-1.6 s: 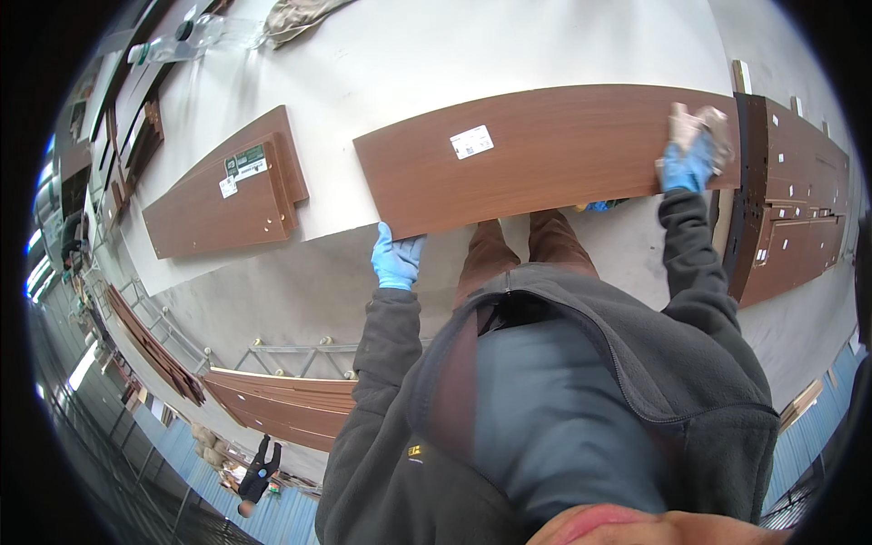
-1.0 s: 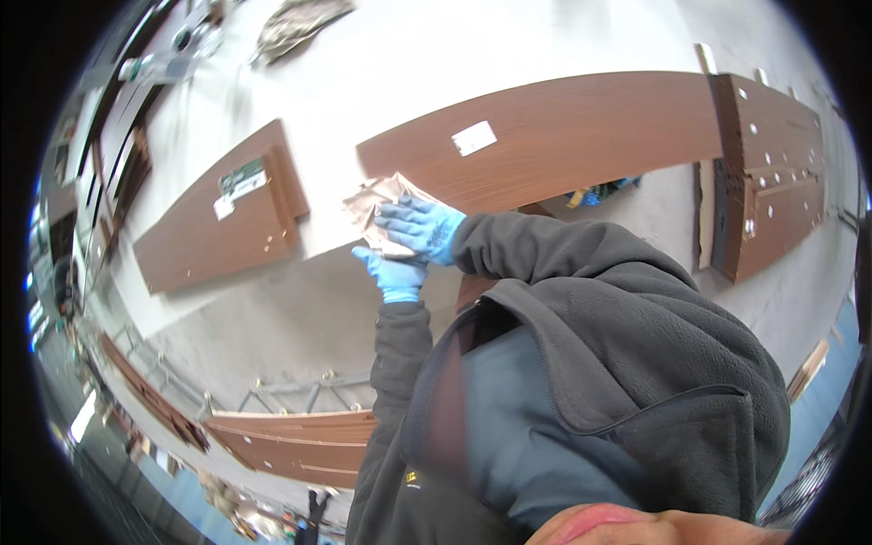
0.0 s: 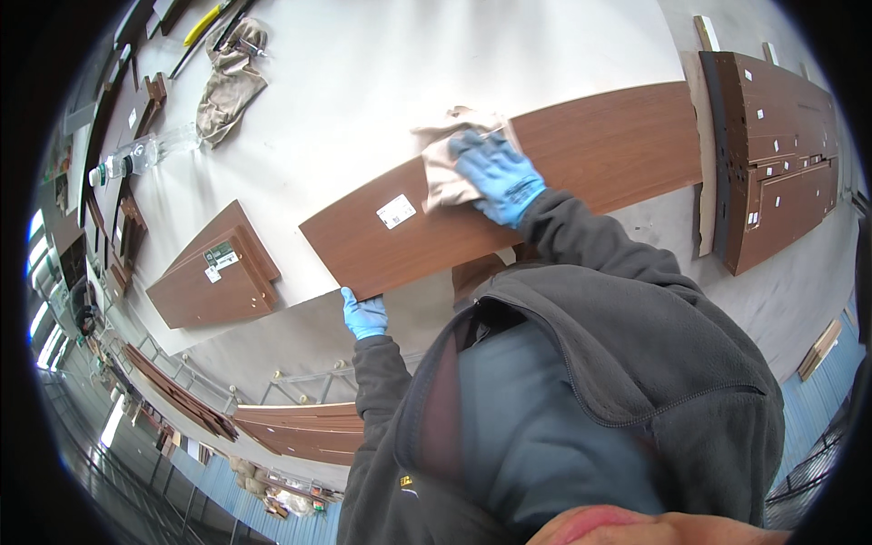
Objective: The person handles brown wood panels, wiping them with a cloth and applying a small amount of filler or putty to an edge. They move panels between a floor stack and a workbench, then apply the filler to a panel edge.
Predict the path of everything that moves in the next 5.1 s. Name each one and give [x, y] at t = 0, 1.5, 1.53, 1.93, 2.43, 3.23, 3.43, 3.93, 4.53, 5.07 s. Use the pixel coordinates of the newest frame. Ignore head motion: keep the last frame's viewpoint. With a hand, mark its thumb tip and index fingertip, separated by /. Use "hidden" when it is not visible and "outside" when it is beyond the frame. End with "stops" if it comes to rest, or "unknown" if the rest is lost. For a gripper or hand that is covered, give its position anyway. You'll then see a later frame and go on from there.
long brown wood panel with white label: [525, 170] [475, 194] [475, 194] [460, 203] [472, 202] [485, 187] [485, 187] [485, 187] [471, 193] [469, 194]
beige wiping cloth: [461, 157] [609, 37] stops
brown filler pen with white tip: [253, 49] [253, 49] [253, 49] hidden hidden [454, 189] [462, 178] [463, 167] [480, 158] [473, 160]
left hand: [341, 288]/[350, 276] [337, 260]/[301, 261] [339, 244]/[303, 242] [360, 196]/[334, 185] [360, 195]/[338, 180] [421, 211]/[424, 197] [428, 203]/[427, 186] [419, 196]/[428, 200] [375, 190]/[380, 188] [377, 193]/[381, 188]
right hand: [488, 174]/[472, 138] [498, 20]/outside [466, 21]/outside [252, 52]/[251, 36] [317, 38]/[321, 30] [448, 198]/[445, 183] [456, 184]/[451, 168] [473, 159]/[468, 148] [463, 162]/[470, 153] [458, 164]/[460, 152]

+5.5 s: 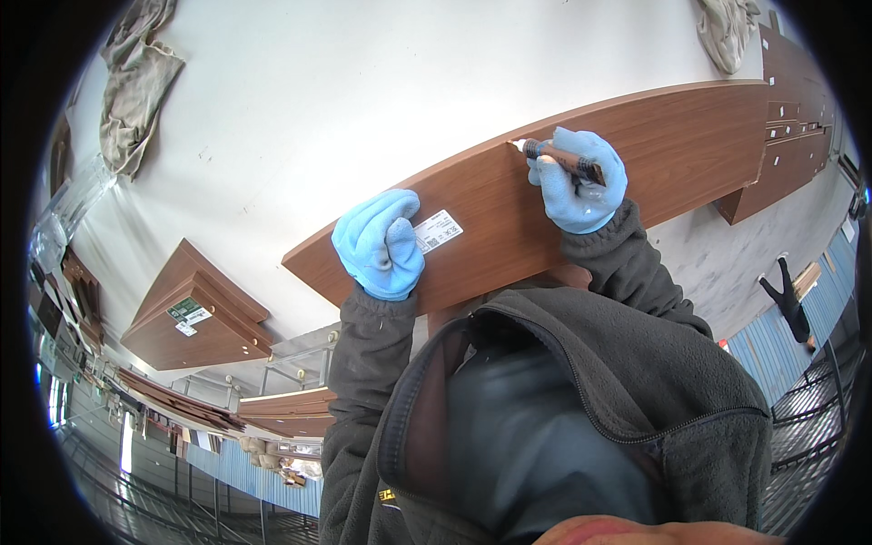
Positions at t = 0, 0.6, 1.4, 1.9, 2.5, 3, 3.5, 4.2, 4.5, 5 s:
brown filler pen with white tip: [561, 159] [559, 159] [558, 165] [534, 172] [544, 170] [555, 168] [548, 170] [545, 171] [543, 171] [535, 174]
right hand: [533, 158]/[537, 144] [533, 159]/[539, 144] [528, 165]/[541, 148] [509, 180]/[522, 160] [520, 170]/[530, 152] [531, 164]/[543, 147] [521, 170]/[533, 153] [522, 168]/[532, 154] [519, 171]/[527, 154] [514, 175]/[522, 152]

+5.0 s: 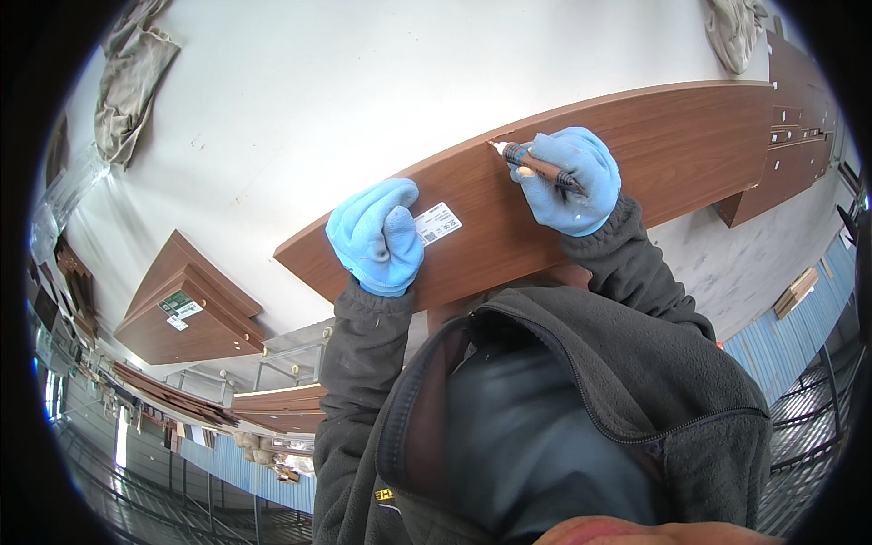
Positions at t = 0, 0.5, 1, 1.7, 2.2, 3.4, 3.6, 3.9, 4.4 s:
brown filler pen with white tip: [540, 166] [551, 164] [541, 167] [558, 157] [444, 205] [460, 194] [459, 195] [458, 195] [447, 201]
left hand: [407, 203]/[406, 193] [407, 201]/[407, 193] [407, 201]/[407, 193] [343, 238]/[362, 197] [328, 257]/[337, 234] unknown
right hand: [517, 168]/[526, 143] [523, 163]/[535, 143] [516, 169]/[524, 141] [527, 163]/[542, 143] [426, 210]/[422, 192] [436, 198]/[441, 179] [436, 198]/[442, 179] [434, 199]/[439, 181] [426, 203]/[427, 185]

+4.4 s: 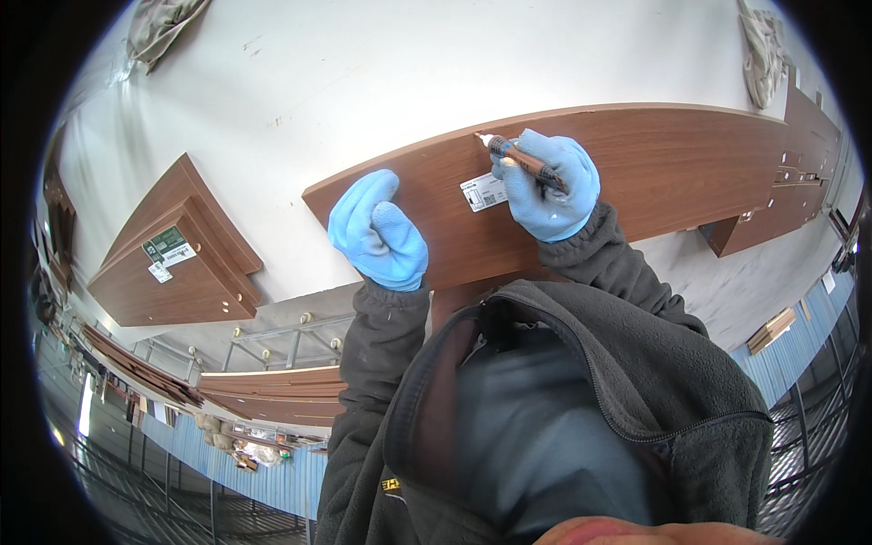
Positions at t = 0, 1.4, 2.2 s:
brown filler pen with white tip: [525, 162] [504, 169] [516, 167]
right hand: [499, 161]/[511, 141] [482, 177]/[488, 149] [491, 167]/[501, 145]

